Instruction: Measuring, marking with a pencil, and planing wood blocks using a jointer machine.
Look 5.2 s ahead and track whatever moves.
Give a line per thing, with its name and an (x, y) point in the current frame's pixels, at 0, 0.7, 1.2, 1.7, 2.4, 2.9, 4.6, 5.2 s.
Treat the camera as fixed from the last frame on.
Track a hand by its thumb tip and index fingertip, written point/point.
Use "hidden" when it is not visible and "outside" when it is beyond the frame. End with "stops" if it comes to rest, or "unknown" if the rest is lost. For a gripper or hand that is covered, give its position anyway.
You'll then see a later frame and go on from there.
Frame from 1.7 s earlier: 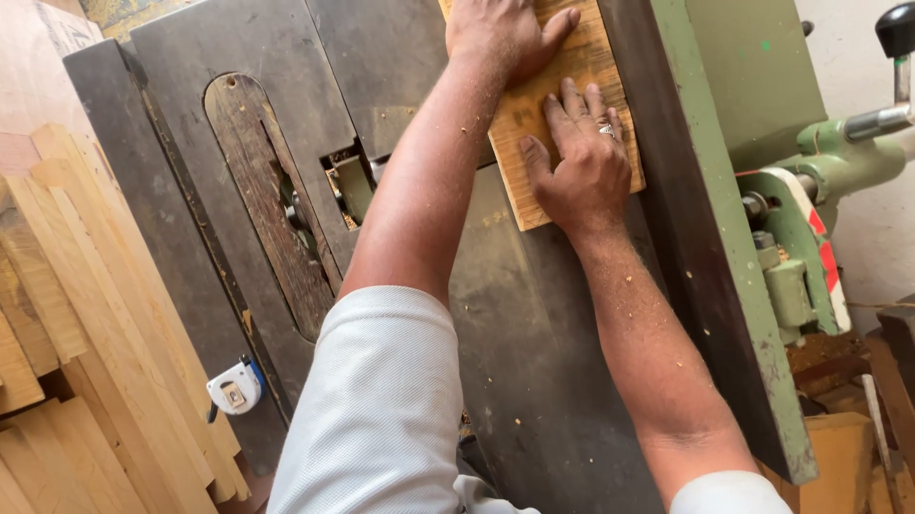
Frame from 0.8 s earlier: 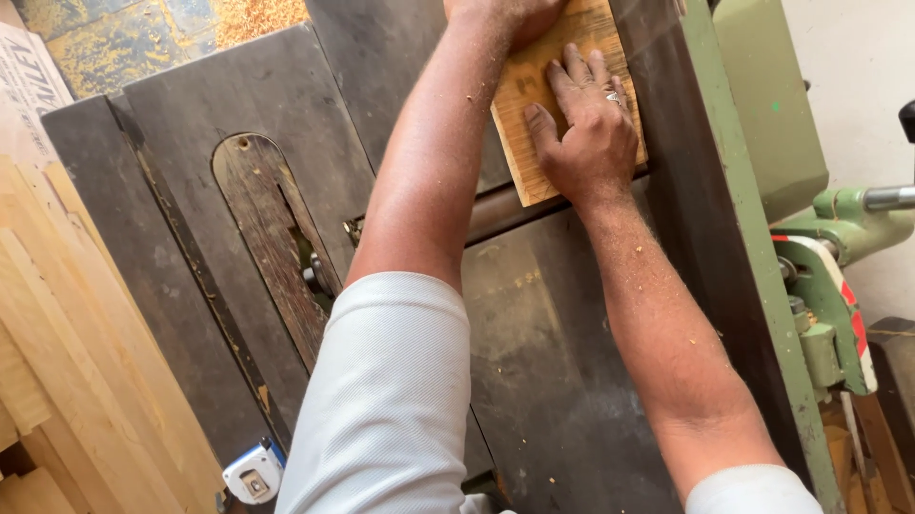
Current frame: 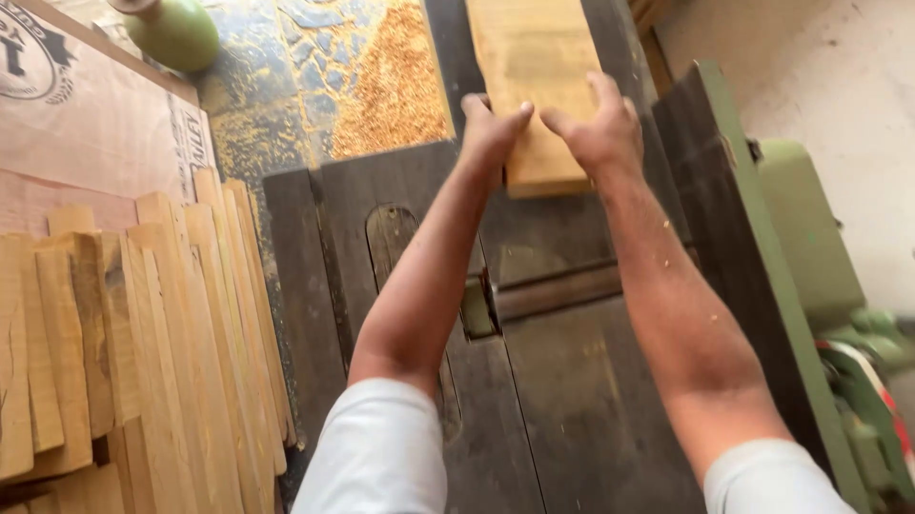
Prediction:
wooden board: (536, 74) outside outside outside (651, 402) (640, 316) (603, 143) (554, 76)
left hand: (529, 106)/(498, 101) outside/(694, 478) outside outside (678, 428)/(661, 368) (661, 331)/(645, 278) (618, 132)/(597, 104) (559, 102)/(514, 90)
right hand: (543, 123)/(593, 81) outside outside outside (617, 507)/(660, 485) (603, 406)/(642, 366) (565, 191)/(606, 157) (567, 117)/(601, 90)

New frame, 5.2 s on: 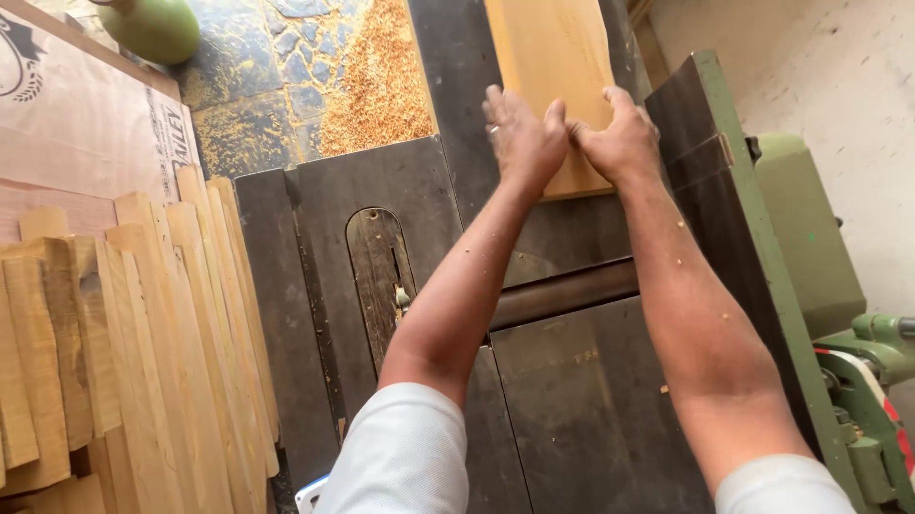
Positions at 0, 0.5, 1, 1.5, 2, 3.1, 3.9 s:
wooden board: (553, 71) (792, 211) outside outside outside outside (666, 450)
left hand: (560, 104)/(505, 88) (650, 384)/(645, 305) outside outside outside outside (696, 471)/(685, 409)
right hand: (569, 124)/(612, 88) (806, 280)/(730, 238) outside outside outside outside outside/(681, 494)

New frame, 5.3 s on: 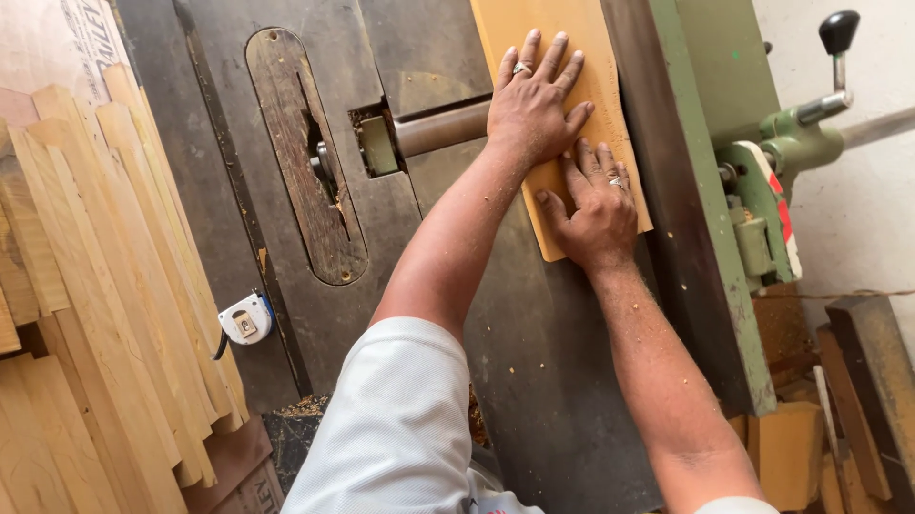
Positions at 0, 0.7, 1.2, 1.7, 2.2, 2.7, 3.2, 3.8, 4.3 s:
wooden board: (560, 103) (549, 38) (542, 10) outside outside (332, 316) (362, 417) (357, 506) (376, 443)
white and blue tape measure: (246, 320) (246, 320) (246, 320) (246, 320) (260, 302) (331, 409) (428, 463) outside (279, 481)
left hand: (589, 104)/(576, 51) (568, 20)/outside outside unknown
right hand: (537, 189)/(566, 150) (519, 106)/(548, 69) (509, 64)/(538, 31) outside (315, 63)/outside (353, 415)/(352, 359) outside/(420, 422) outside (418, 481)/(424, 459)

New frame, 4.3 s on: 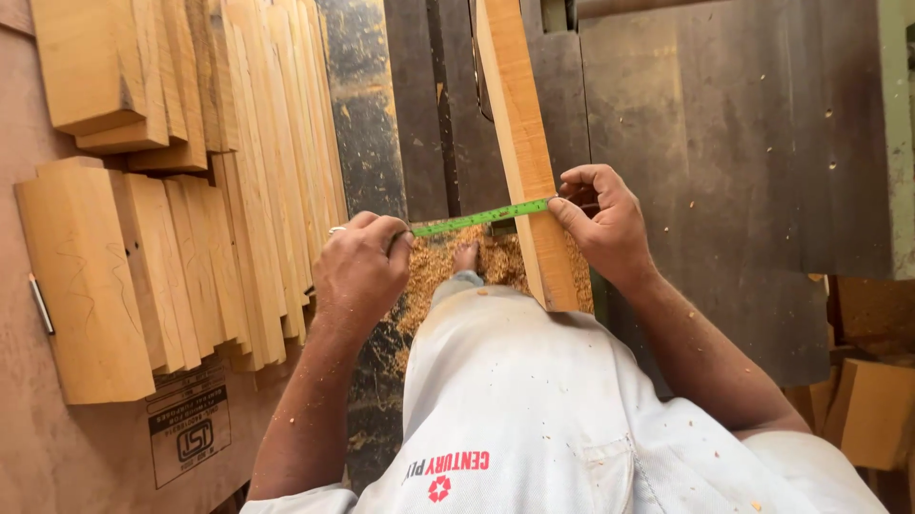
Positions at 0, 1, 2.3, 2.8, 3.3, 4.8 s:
wooden board: (525, 154) (536, 130) (497, 198) (521, 174) (575, 143) (582, 220)
white and blue tape measure: (389, 240) (361, 57) (459, 288) (504, 283) (439, 158) (492, 163)
left hand: (408, 236)/(403, 235) (374, 53)/(369, 58) (452, 252)/(466, 261) (504, 247)/(515, 256) (458, 144)/(443, 147) (608, 216)/(649, 246)
right hand: (555, 201)/(564, 183) (544, 254)/(570, 178) (573, 280)/(560, 237) (535, 330)/(560, 230) (608, 260)/(649, 200) (685, 365)/(725, 351)

